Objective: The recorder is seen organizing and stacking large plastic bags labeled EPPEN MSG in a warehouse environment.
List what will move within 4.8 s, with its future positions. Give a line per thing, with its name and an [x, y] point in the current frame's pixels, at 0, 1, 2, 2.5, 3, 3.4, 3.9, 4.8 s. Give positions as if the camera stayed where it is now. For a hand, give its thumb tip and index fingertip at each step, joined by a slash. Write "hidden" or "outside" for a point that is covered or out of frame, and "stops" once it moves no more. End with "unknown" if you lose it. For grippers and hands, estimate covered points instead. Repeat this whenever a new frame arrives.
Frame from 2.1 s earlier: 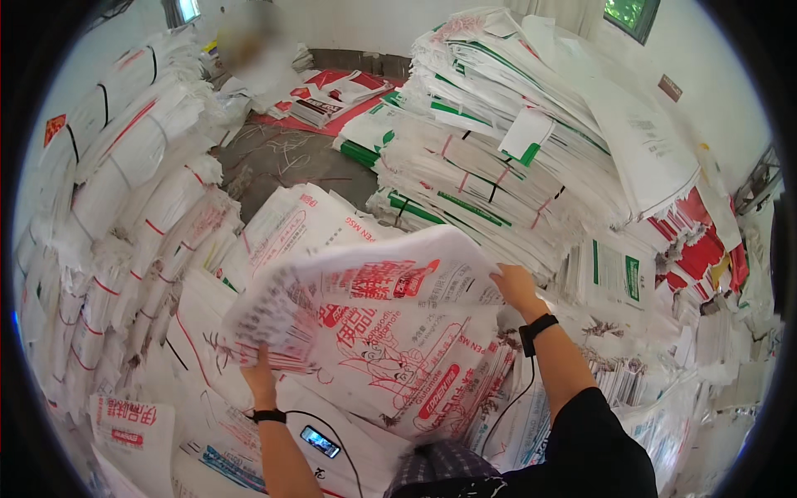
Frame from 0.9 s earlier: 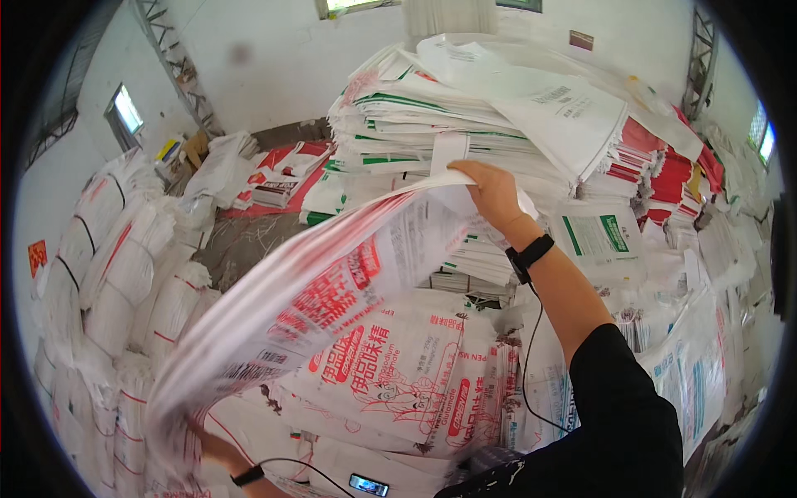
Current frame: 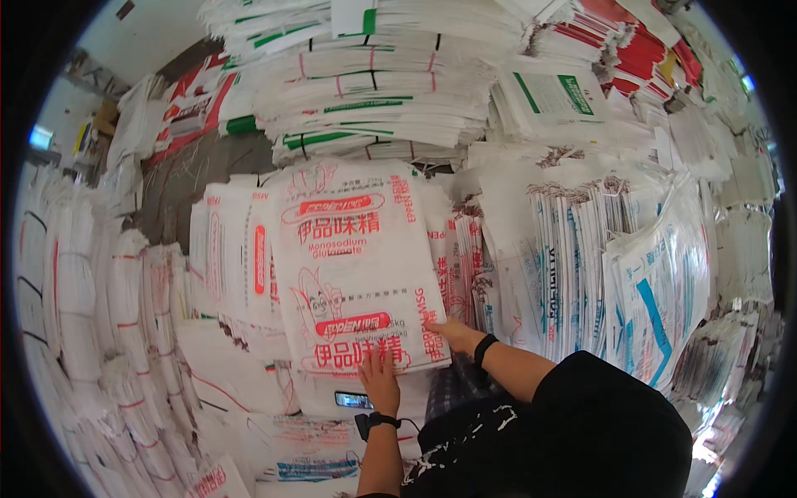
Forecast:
bunch of white EPPEN MSG bags with red print: [352, 264] [351, 271] [361, 267] [364, 266] [357, 269] [359, 269] [361, 279] [357, 285]
left hand: [391, 373]/[389, 354] [339, 361]/[342, 354] [366, 363]/[365, 363] [365, 362]/[373, 358] [314, 356]/[318, 343] [358, 356]/[362, 351] [372, 357]/[377, 359] [371, 354]/[371, 350]
right hand: [426, 327]/[421, 328] [428, 325]/[428, 322] [446, 272]/[448, 270] [440, 290]/[439, 292] [436, 334]/[434, 333] [445, 351]/[431, 342] [451, 353]/[442, 346] [440, 304]/[440, 302]

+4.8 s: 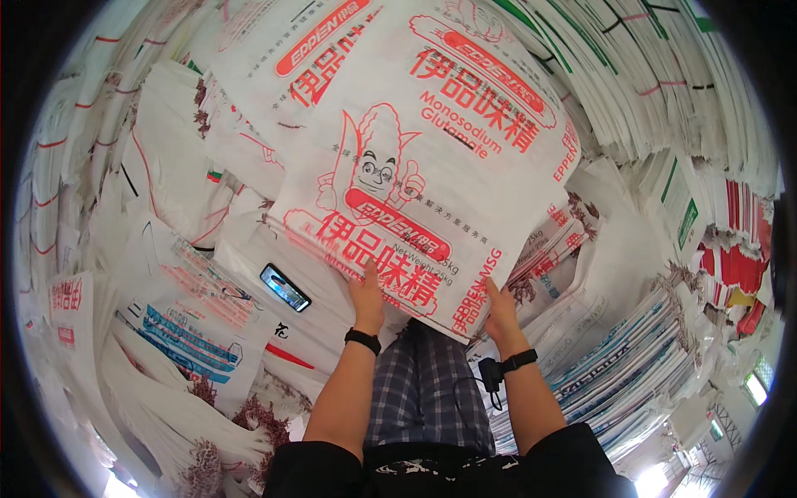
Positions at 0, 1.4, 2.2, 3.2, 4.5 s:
bunch of white EPPEN MSG bags with red print: [426, 168] [430, 161] [426, 164] [428, 161] [418, 150]
left hand: [369, 262]/[370, 255] [366, 254]/[368, 258] [365, 244]/[354, 234] [278, 278]/[268, 276] [217, 233]/[209, 220]
right hand: [489, 279]/[486, 273] [495, 263]/[493, 260] [470, 292]/[465, 287] [574, 149]/[570, 146] [557, 147]/[556, 138]

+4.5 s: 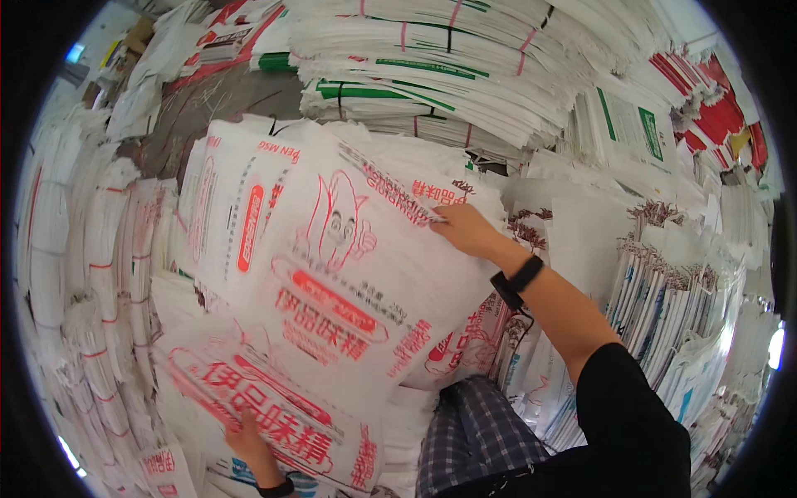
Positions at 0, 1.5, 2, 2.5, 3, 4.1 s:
bunch of white EPPEN MSG bags with red print: [326, 311] [256, 234] [278, 317] [76, 394] hidden outside
left hand: [247, 408]/[240, 401] [197, 404]/[196, 401] [259, 477]/[252, 465] unknown
right hand: [434, 223]/[433, 212] [629, 145]/[641, 127] [625, 90]/[648, 70] unknown

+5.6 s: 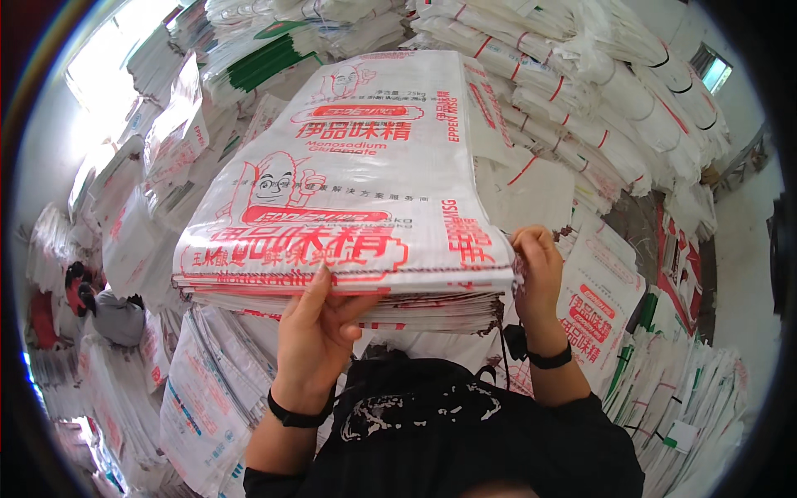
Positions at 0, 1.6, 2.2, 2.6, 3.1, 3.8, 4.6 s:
bunch of white EPPEN MSG bags with red print: [349, 174] [306, 197] [316, 196] [324, 199] [335, 207] [379, 189] [326, 167]
left hand: [318, 267]/[349, 257] [166, 276]/[174, 266] [159, 278]/[168, 254] [158, 280]/[179, 265] [190, 270]/[192, 261] [175, 271]/[194, 257] [184, 278]/[174, 252]
right hand: [528, 239]/[508, 230] [497, 304]/[459, 294] [561, 267]/[503, 233] [536, 271]/[476, 275] [503, 255]/[489, 253] [483, 261]/[476, 280] [680, 303]/[678, 288]

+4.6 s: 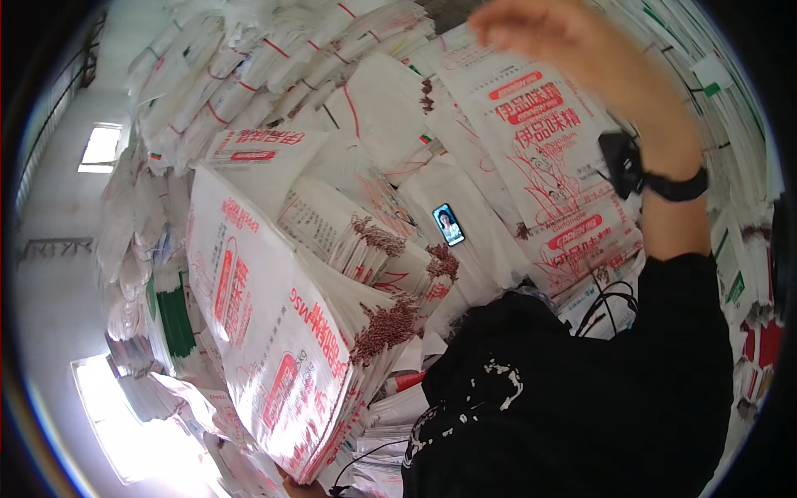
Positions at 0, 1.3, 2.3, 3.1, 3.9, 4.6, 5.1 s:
bunch of white EPPEN MSG bags with red print: [268, 324] [301, 307] [265, 318] [275, 303] [301, 294] [257, 297] hidden
left hand: [307, 469]/[287, 466] [298, 478]/[291, 462] [286, 468]/[284, 458] [307, 464]/[305, 448] [411, 407]/[406, 398] [430, 353]/[430, 349] [467, 338]/[465, 333]
right hand: [497, 47]/[478, 34] [280, 251]/[293, 251] [350, 290]/[371, 307] [380, 266]/[367, 277] [400, 257]/[393, 266] [556, 257]/[550, 258] [596, 233]/[590, 234]

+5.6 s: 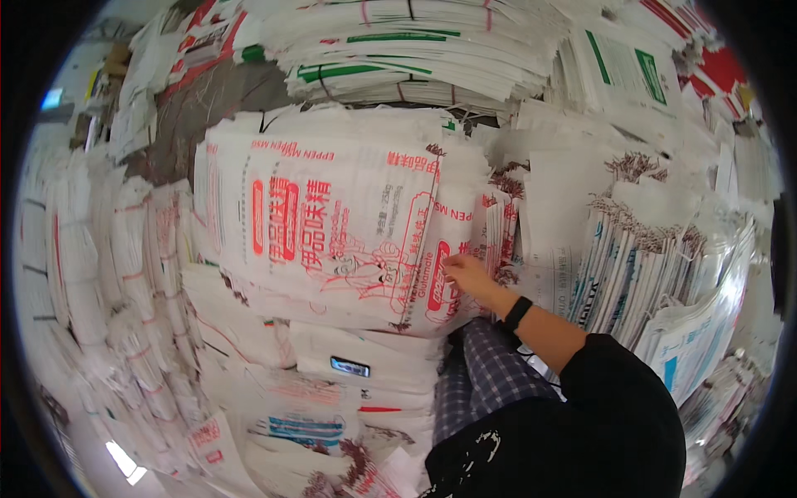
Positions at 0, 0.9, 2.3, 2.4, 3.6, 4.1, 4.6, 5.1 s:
small bunch of white EPPEN MSG bags with red print: [321, 227] [314, 210] [252, 218] [259, 224] [307, 210] [313, 200] [269, 219] [316, 197]
left hand: [248, 481]/[234, 473] [406, 226]/[384, 205] [310, 248]/[292, 243] [330, 245]/[316, 236] [369, 236]/[362, 218] [407, 221]/[394, 197] [304, 250]/[290, 234] [399, 226]/[395, 197]
right hand: [444, 267]/[442, 266] [397, 276]/[400, 251] [411, 247]/[419, 231] [410, 248]/[418, 231] [401, 254]/[410, 239] [405, 256]/[405, 238] [407, 252]/[417, 234] [405, 256]/[413, 234]

